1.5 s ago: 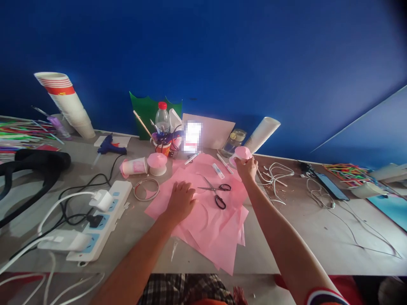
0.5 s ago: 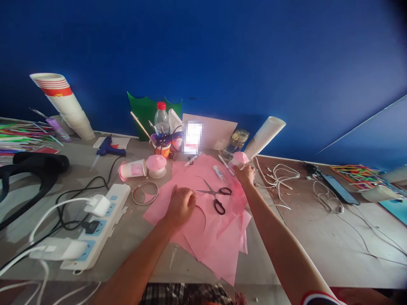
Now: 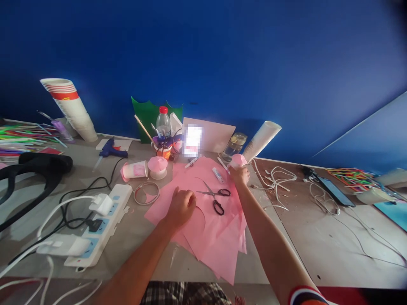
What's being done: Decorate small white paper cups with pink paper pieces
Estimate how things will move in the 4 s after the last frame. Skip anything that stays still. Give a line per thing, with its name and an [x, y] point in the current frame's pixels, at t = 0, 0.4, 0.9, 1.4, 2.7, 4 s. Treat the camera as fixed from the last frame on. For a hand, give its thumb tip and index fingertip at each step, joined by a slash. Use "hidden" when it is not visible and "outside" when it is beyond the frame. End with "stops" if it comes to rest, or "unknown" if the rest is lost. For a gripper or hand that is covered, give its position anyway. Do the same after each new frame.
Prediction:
white paper cup with pink paper top: [238, 163] [239, 160] [201, 160] [192, 160] [156, 157] [163, 156]
left hand: [193, 199]/[194, 203] [193, 199]/[195, 202] [195, 196]/[193, 203] [177, 184]/[176, 180] [173, 185]/[174, 178] [160, 181]/[153, 171]
right hand: [229, 166]/[242, 166] [232, 163]/[242, 162] [196, 167]/[202, 162] [188, 166]/[194, 160] [153, 165]/[161, 154] [159, 165]/[168, 149]

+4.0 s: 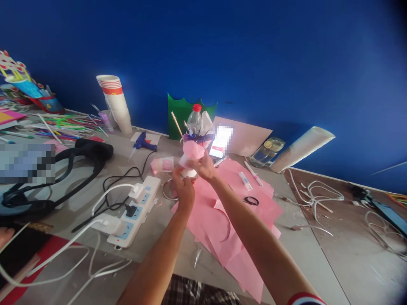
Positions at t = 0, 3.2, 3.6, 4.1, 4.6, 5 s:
white paper cup with pink paper top: [192, 153] [190, 165] stops
right hand: [188, 162]/[198, 147] [203, 160]/[200, 151] [202, 155]/[190, 151] [216, 152]/[207, 150] [245, 196]/[242, 191] [247, 207]/[244, 198]

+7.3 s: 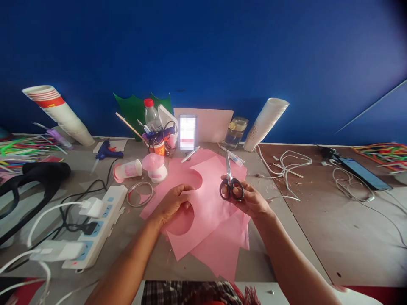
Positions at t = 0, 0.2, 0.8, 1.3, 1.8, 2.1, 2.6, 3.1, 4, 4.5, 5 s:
black-handled scissors: [230, 180] [234, 179] [228, 179] [218, 181] [219, 184] [219, 186] [222, 190] stops
left hand: [192, 196]/[194, 190] [190, 192]/[189, 185] [184, 184]/[185, 182] [202, 218]/[204, 198] [195, 218]/[205, 203] [191, 210]/[204, 204] [191, 212]/[205, 200] [191, 202]/[201, 199] [182, 189]/[189, 185] [183, 174]/[188, 175] [186, 175]/[191, 176]
right hand: [235, 189]/[223, 179] [236, 187]/[226, 176] [226, 184]/[219, 177] [222, 192]/[218, 183] [224, 192]/[223, 182] [223, 194]/[222, 191] [200, 190]/[198, 184] [196, 191]/[194, 189] [200, 195]/[193, 186] stops

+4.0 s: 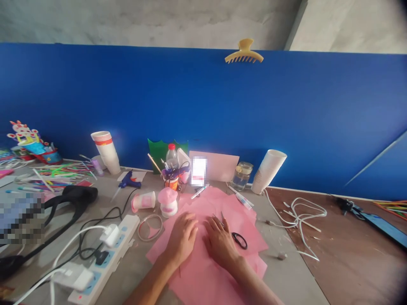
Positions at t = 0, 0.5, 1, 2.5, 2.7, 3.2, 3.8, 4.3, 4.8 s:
plain white paper cup: hidden hidden hidden [294, 120] [235, 189] [195, 206] [203, 212] [206, 217] [206, 217]
left hand: [193, 226]/[200, 222] [195, 210]/[199, 212] [197, 211]/[201, 213] [199, 210]/[200, 209] [205, 216]/[199, 199] [202, 214]/[196, 200] [208, 219]/[203, 204] [209, 227]/[207, 210] [209, 228]/[208, 212]
right hand: [208, 236]/[202, 224] [207, 237]/[203, 224] [207, 234]/[203, 222] [306, 123]/[296, 124] [247, 182]/[242, 178] [227, 215]/[225, 213] [234, 233]/[233, 231] [230, 239]/[234, 237] [235, 236]/[234, 236]

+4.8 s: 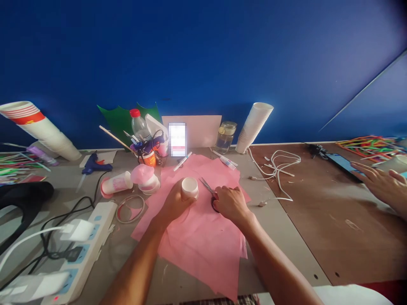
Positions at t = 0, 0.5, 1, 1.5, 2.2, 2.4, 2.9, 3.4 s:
black-handled scissors: [213, 193] [213, 187] [211, 187] [205, 194] stops
pink paper sheet with round cutouts: [196, 215] [196, 215] [196, 215] [196, 215] [196, 215] [196, 215] [191, 205] [192, 208]
plain white paper cup: [189, 188] [191, 190] [192, 190] [196, 188] [206, 184] [205, 184] [213, 178] [222, 174]
left hand: [193, 198]/[191, 182] [186, 192]/[181, 174] [180, 188]/[185, 182] [182, 194]/[191, 186] [184, 196]/[188, 190] [185, 196]/[187, 191] [181, 188]/[182, 187] [182, 192]/[180, 177]
right hand: [220, 198]/[219, 199] [218, 190]/[216, 189] [218, 189]/[217, 188] [196, 196]/[200, 176] [204, 192]/[208, 173] [204, 191]/[208, 173] [209, 186]/[215, 169] [217, 180]/[227, 165]

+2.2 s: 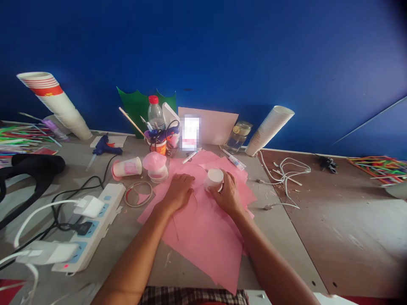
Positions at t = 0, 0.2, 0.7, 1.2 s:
plain white paper cup: [214, 180] [214, 179] [223, 175] [231, 172]
left hand: [190, 189]/[195, 183] [191, 189]/[194, 184] [190, 181]/[191, 180] [191, 184]/[189, 169]
right hand: [212, 187]/[218, 169] [212, 187]/[218, 169] [218, 182]/[226, 166] [226, 178]/[238, 164]

